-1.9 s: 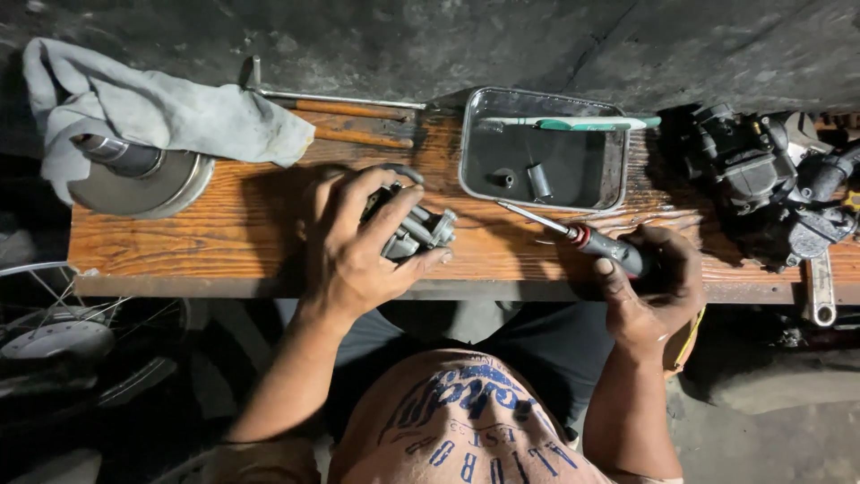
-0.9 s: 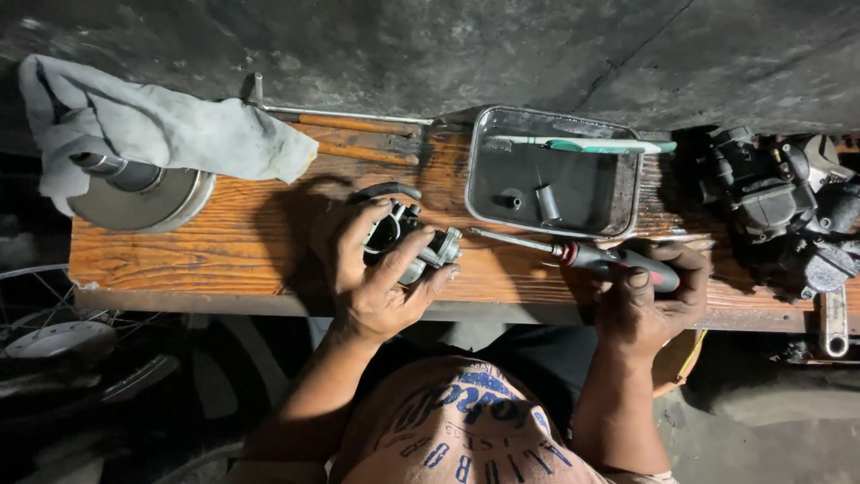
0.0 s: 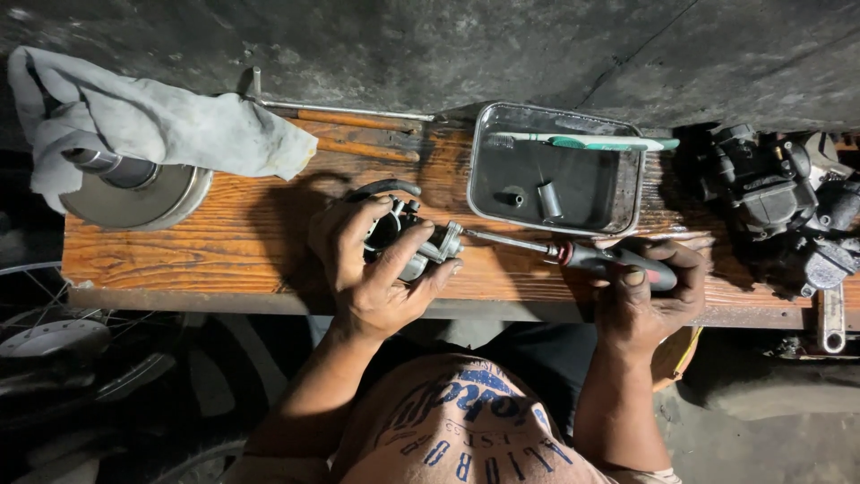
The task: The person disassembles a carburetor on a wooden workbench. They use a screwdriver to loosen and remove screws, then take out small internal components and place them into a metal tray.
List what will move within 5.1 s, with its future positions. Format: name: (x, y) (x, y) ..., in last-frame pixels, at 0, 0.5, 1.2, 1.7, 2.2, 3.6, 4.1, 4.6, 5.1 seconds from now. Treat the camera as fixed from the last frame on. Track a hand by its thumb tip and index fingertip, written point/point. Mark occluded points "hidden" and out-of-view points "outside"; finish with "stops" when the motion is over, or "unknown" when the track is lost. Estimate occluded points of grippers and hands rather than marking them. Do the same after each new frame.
right hand: (637, 276)/(653, 259) (634, 275)/(651, 259) (634, 255)/(648, 251) (638, 258)/(650, 256) (620, 284)/(650, 263) (654, 281)/(666, 258) (664, 284)/(664, 257) (654, 286)/(666, 256) (644, 285)/(669, 255)

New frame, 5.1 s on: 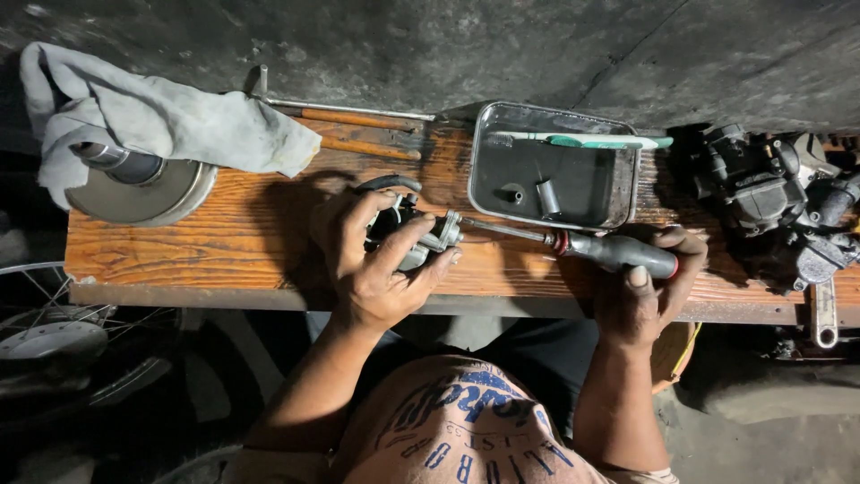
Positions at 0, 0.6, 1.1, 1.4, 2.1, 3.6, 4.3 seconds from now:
right hand: (641, 276)/(665, 249) (640, 277)/(666, 247) (646, 276)/(663, 246) (651, 285)/(674, 243) (662, 286)/(664, 249) (643, 277)/(660, 248) (662, 271)/(657, 246)

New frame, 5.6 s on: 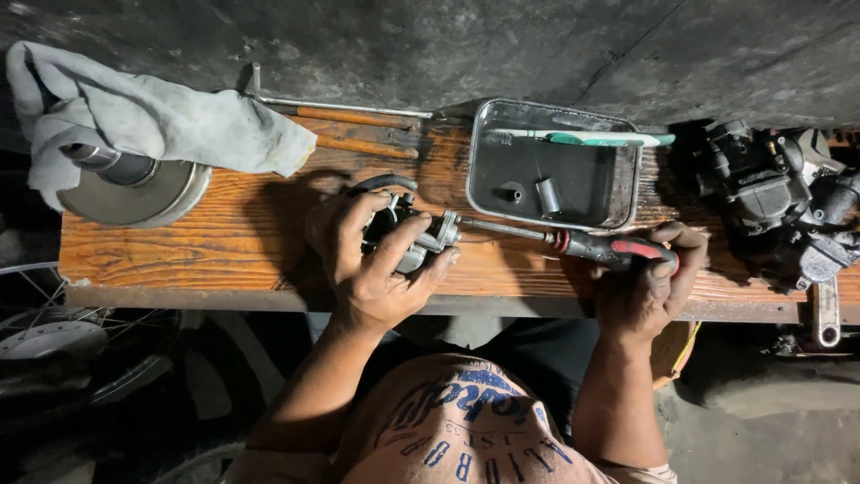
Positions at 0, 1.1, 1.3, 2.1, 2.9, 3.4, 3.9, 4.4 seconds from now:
right hand: (667, 269)/(659, 242) (664, 264)/(663, 243) (667, 264)/(660, 244) (663, 264)/(657, 244) (661, 265)/(665, 245) (669, 277)/(671, 248) (644, 275)/(669, 247) (664, 265)/(661, 246)

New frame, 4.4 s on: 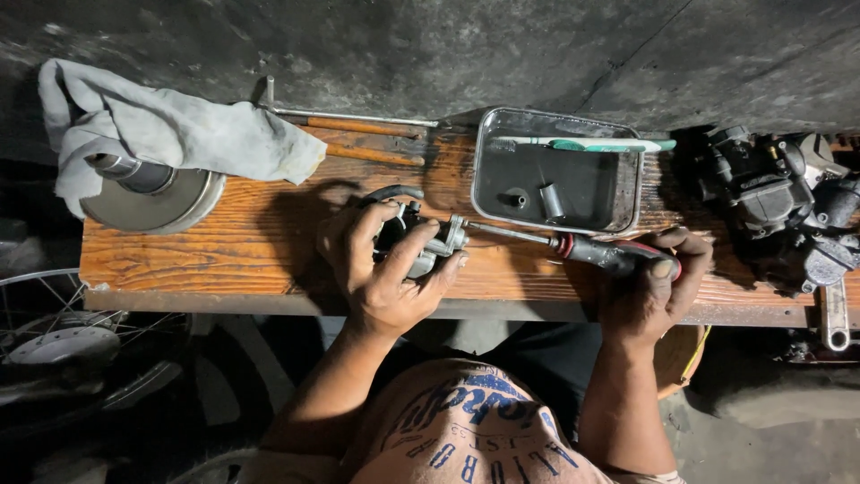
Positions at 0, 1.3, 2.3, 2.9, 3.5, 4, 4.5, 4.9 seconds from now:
left hand: (461, 251)/(434, 227) (462, 252)/(434, 228) (461, 249)/(433, 227) (461, 250)/(432, 227) (460, 247)/(433, 228) (460, 249)/(433, 227) (462, 252)/(416, 216) (461, 251)/(414, 215)
right hand: (667, 268)/(664, 249) (668, 275)/(666, 246) (669, 269)/(659, 249) (686, 281)/(664, 251) (659, 281)/(669, 249) (647, 278)/(669, 250) (668, 273)/(663, 249) (644, 281)/(670, 250)

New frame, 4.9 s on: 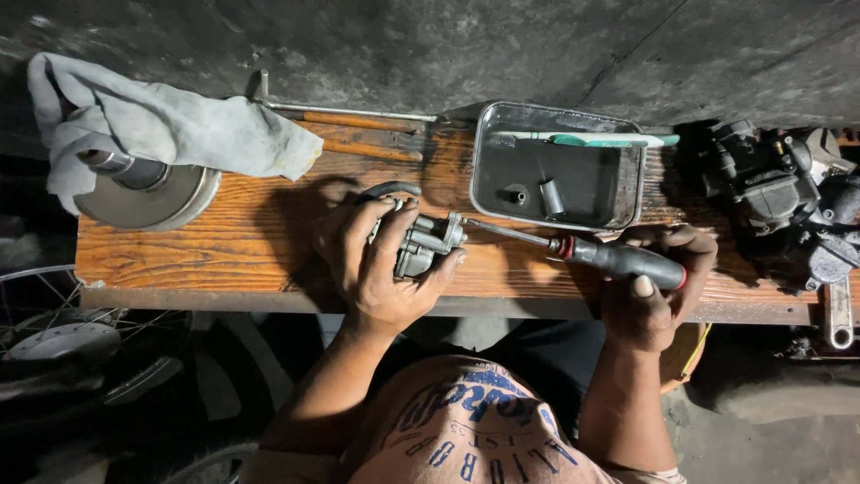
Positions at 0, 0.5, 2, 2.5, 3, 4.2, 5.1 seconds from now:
red and black handled screwdriver: (583, 250) (582, 251) (581, 248) (584, 247) (583, 248) (558, 261) hidden
left hand: (459, 249)/(411, 212) (460, 249)/(418, 214) (460, 253)/(361, 207) (461, 249)/(368, 206) (462, 251)/(373, 206) (461, 251)/(389, 207) (454, 248)/(405, 218)
right hand: (645, 279)/(672, 248) (654, 279)/(665, 247) (673, 270)/(661, 247) (645, 274)/(672, 246) (653, 267)/(674, 248) (586, 288)/(641, 265) (488, 235)/(496, 223)

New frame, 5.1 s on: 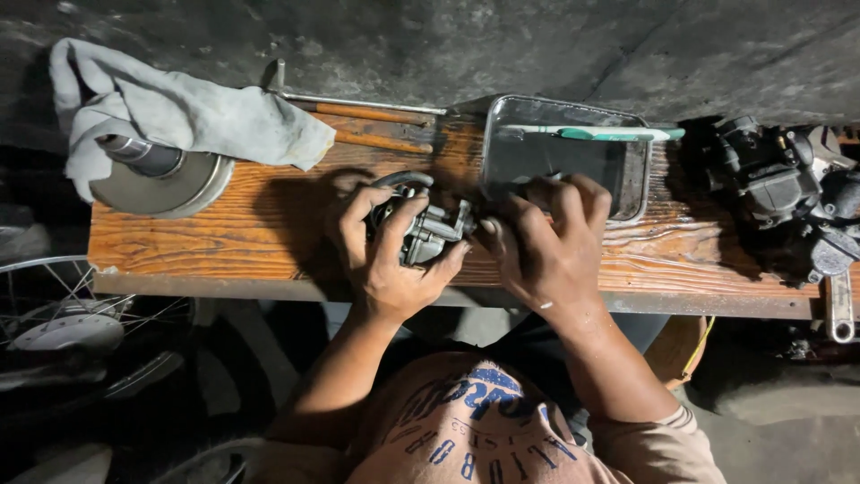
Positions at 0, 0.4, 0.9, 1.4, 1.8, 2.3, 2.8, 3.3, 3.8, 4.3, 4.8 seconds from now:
right hand: (499, 220)/(507, 208) (488, 221)/(497, 209) (478, 216)/(493, 211) (479, 210)/(486, 204) (479, 214)/(480, 204) (476, 212)/(475, 200) (480, 216)/(481, 208) (479, 210)/(481, 208) (489, 207)/(489, 205) (499, 211)/(498, 200) (539, 238)/(544, 225)

